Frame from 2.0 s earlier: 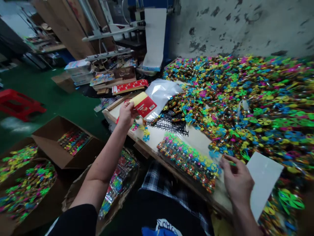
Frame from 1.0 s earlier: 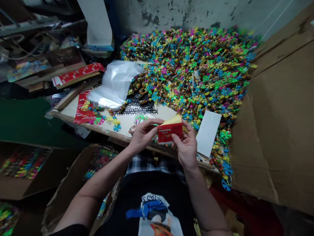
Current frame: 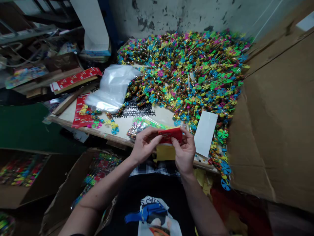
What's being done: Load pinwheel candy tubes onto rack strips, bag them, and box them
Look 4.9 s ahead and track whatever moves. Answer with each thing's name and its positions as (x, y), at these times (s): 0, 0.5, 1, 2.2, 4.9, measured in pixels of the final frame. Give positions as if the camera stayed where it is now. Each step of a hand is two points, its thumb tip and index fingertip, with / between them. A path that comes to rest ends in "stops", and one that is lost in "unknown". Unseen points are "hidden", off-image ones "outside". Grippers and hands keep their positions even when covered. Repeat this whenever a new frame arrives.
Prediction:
red sticker label: (170, 135) (167, 147) (164, 149) (210, 129) (96, 200)
yellow sticker backing paper: (166, 153) hidden hidden (209, 207) hidden
clear bag of racked pinwheel candy tubes: (154, 130) (154, 130) (154, 130) (154, 130) (59, 212)
left hand: (162, 135)/(164, 133) (164, 138)/(165, 140) (164, 144)/(163, 146) (208, 203)/(223, 194) (95, 205)/(100, 188)
right hand: (172, 137)/(178, 129) (171, 138)/(168, 133) (166, 143)/(166, 144) (220, 119)/(228, 110) (96, 186)/(99, 165)

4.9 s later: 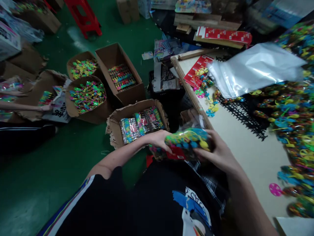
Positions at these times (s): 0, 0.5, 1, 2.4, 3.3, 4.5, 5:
red sticker label: (176, 153) (147, 132) (133, 122) hidden hidden hidden hidden
clear bag of racked pinwheel candy tubes: (182, 144) (145, 129) (131, 123) hidden hidden hidden hidden
black plastic rack strip: hidden hidden hidden outside (260, 171) (259, 174) (258, 177)
blue pinwheel candy tube: hidden hidden hidden hidden (297, 180) (281, 165) (302, 188)
right hand: (192, 148)/(196, 133) (189, 135)/(192, 131) (209, 148)/(209, 146) outside/(308, 177) outside/(313, 176) (282, 171)/(284, 163) (296, 189)/(300, 182)

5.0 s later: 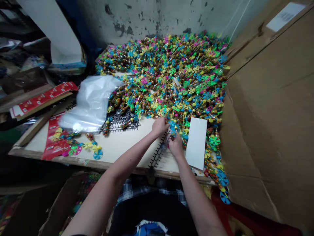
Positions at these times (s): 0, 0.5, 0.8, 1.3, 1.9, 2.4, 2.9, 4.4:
black plastic rack strip: (159, 150) (156, 153) (157, 158) (158, 159) (153, 160) (156, 158) (156, 158) (156, 162)
blue pinwheel candy tube: (172, 131) (168, 130) (161, 134) (157, 138) (158, 137) (154, 135) stops
blue pinwheel candy tube: (166, 123) (155, 129) (153, 136) (153, 138) (152, 137) (150, 134) stops
yellow-capped pinwheel candy tube: hidden hidden hidden hidden hidden hidden (166, 119) (159, 142)
left hand: (167, 125)/(166, 123) (156, 135)/(155, 130) (155, 140)/(155, 135) (152, 141)/(156, 136) (152, 138)/(155, 135) (145, 131)/(149, 125) (155, 117)/(158, 116) (147, 147)/(150, 145)
right hand: (169, 137)/(167, 132) (164, 136)/(163, 131) (160, 140)/(158, 136) (160, 141)/(155, 136) (157, 139)/(155, 136) (168, 130)/(164, 124) (169, 117)/(165, 119) (157, 145)/(158, 143)

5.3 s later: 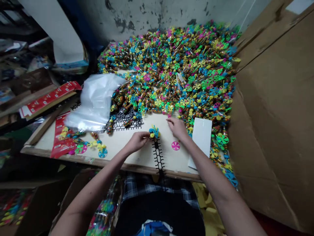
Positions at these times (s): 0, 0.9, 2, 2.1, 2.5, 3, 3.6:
pink-capped green pinwheel candy tube: hidden (160, 117) (147, 145) (147, 145) (147, 144) (150, 143) (152, 141)
yellow-capped pink pinwheel candy tube: hidden (168, 112) (164, 144) (164, 143) (161, 142) (163, 141) (161, 139)
left hand: (149, 139)/(154, 138) (148, 117)/(153, 119) (157, 146)/(153, 147) (158, 144)/(153, 146) (160, 147)/(154, 148) (152, 146)/(153, 139) (154, 144)/(151, 136)
right hand: (168, 122)/(164, 120) (171, 111)/(167, 110) (163, 144)/(161, 142) (163, 143)/(160, 140) (163, 145)/(158, 141) stops

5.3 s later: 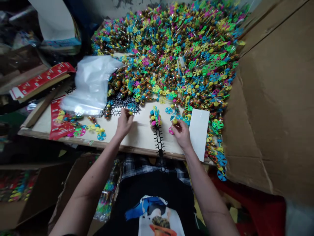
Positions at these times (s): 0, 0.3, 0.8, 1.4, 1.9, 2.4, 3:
black plastic rack strip: (159, 142) (159, 142) (154, 144) (153, 140) stops
yellow-capped blue pinwheel candy tube: (130, 113) (150, 134) (145, 131) (141, 131) (141, 132) (141, 132) (150, 126)
yellow-capped blue pinwheel candy tube: hidden (164, 129) (156, 128) stops
blue pinwheel candy tube with yellow cap: hidden (181, 127) (181, 127) (179, 121) (183, 128) (183, 128) (180, 122)
left hand: (133, 117)/(131, 114) (160, 133)/(155, 135) (157, 132)/(152, 134) (142, 137)/(144, 131) (145, 138)/(143, 134) (145, 137)/(143, 128) (150, 130)/(148, 127)

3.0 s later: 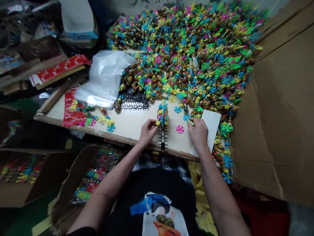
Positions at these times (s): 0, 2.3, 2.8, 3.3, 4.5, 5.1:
green pinwheel candy tube: hidden hidden hidden (143, 99) (151, 129) (156, 129)
blue pinwheel candy tube with yellow cap: (190, 121) hidden hidden hidden (168, 129) (166, 128)
left hand: (159, 126)/(157, 123) (153, 95)/(154, 90) (150, 102)/(154, 101) (141, 105)/(146, 101) (158, 129)/(157, 125) (160, 126)/(159, 126)

